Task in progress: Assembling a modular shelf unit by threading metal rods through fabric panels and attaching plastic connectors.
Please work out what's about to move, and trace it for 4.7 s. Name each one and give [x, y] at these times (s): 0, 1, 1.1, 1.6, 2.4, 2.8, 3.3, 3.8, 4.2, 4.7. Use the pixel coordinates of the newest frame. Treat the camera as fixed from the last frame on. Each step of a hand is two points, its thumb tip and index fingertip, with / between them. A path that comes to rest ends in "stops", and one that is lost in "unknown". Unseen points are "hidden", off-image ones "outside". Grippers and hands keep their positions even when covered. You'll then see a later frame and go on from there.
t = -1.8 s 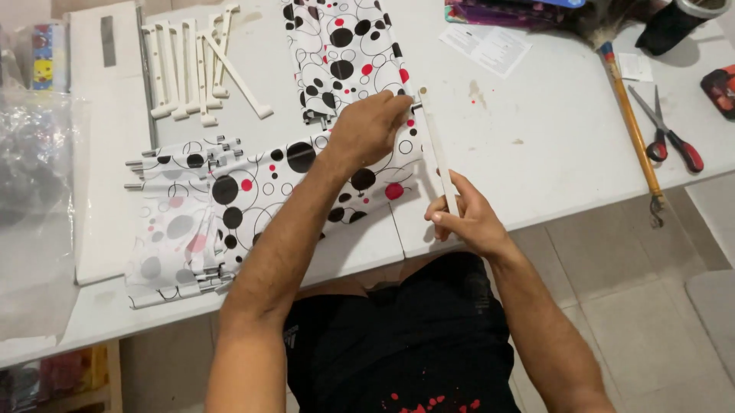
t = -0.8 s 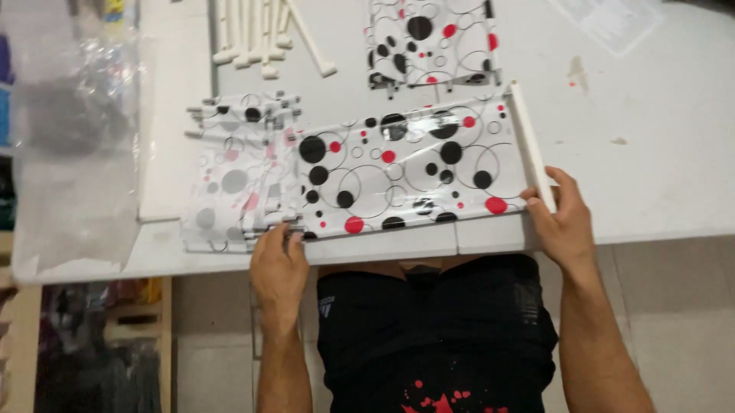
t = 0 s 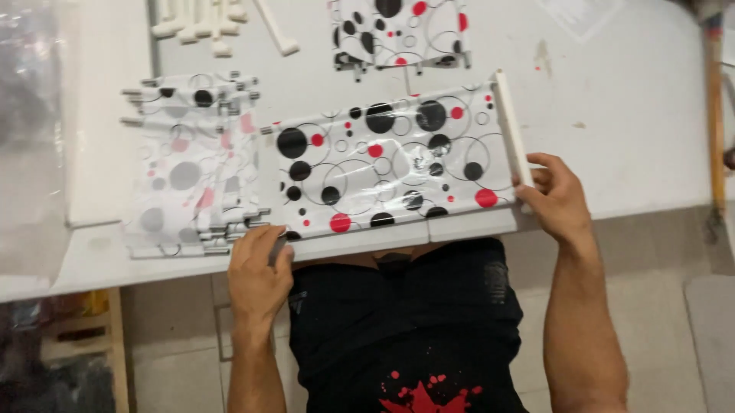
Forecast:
polka-dot fabric panel with metal rods: [388, 163] [379, 173] [380, 174] [381, 171] [376, 172] [373, 182] [378, 176] [376, 171] [378, 173] [403, 155]
white plastic connector bar: [513, 138] [509, 161] [512, 167] [526, 161] [517, 158] [514, 162] [519, 165] [517, 156] [523, 161] [560, 169]
left hand: [288, 247]/[283, 229] [470, 225]/[478, 218] [471, 221]/[475, 220] [481, 218]/[490, 216] [482, 219]/[487, 218] [508, 224]/[501, 221] [520, 225]/[512, 220] [509, 229]/[507, 227] [514, 229]/[510, 228] [422, 225]/[426, 237]
right hand: [517, 191]/[526, 159] [501, 216]/[514, 172] [505, 217]/[520, 178] [532, 200]/[534, 174] [524, 196]/[527, 173] [524, 200]/[526, 170] [528, 210]/[531, 174] [519, 211]/[524, 176] [550, 207]/[534, 170] [542, 224]/[545, 191]

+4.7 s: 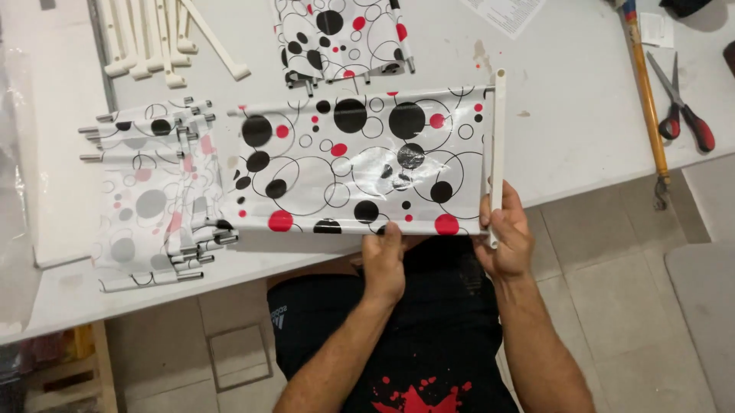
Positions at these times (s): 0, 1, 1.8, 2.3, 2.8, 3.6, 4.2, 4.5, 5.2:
polka-dot fabric panel with metal rods: [358, 164] [380, 77] [372, 167] [372, 167] [372, 167] [358, 181] [361, 174] stops
white plastic connector bar: [497, 158] [368, 180] [250, 192] stops
white plastic connector bar: [214, 38] [214, 38] [214, 38] [218, 23] [506, 206] [500, 153] [503, 156] [504, 165] [492, 170]
left hand: [386, 228]/[392, 240] [313, 157]/[313, 167] [298, 104]/[303, 97] [246, 57]/[235, 60] [382, 240]/[379, 214] [444, 120]/[441, 115] [457, 105]/[449, 113] [460, 108]/[458, 113] [453, 109]/[454, 121]
right hand: [495, 212]/[494, 181] [433, 132]/[442, 125] [398, 258]/[384, 246] [405, 267]/[392, 252] [500, 186]/[486, 169] [500, 123]/[486, 119] [493, 117]/[485, 96] [489, 128]/[482, 96] [482, 129]/[483, 95]

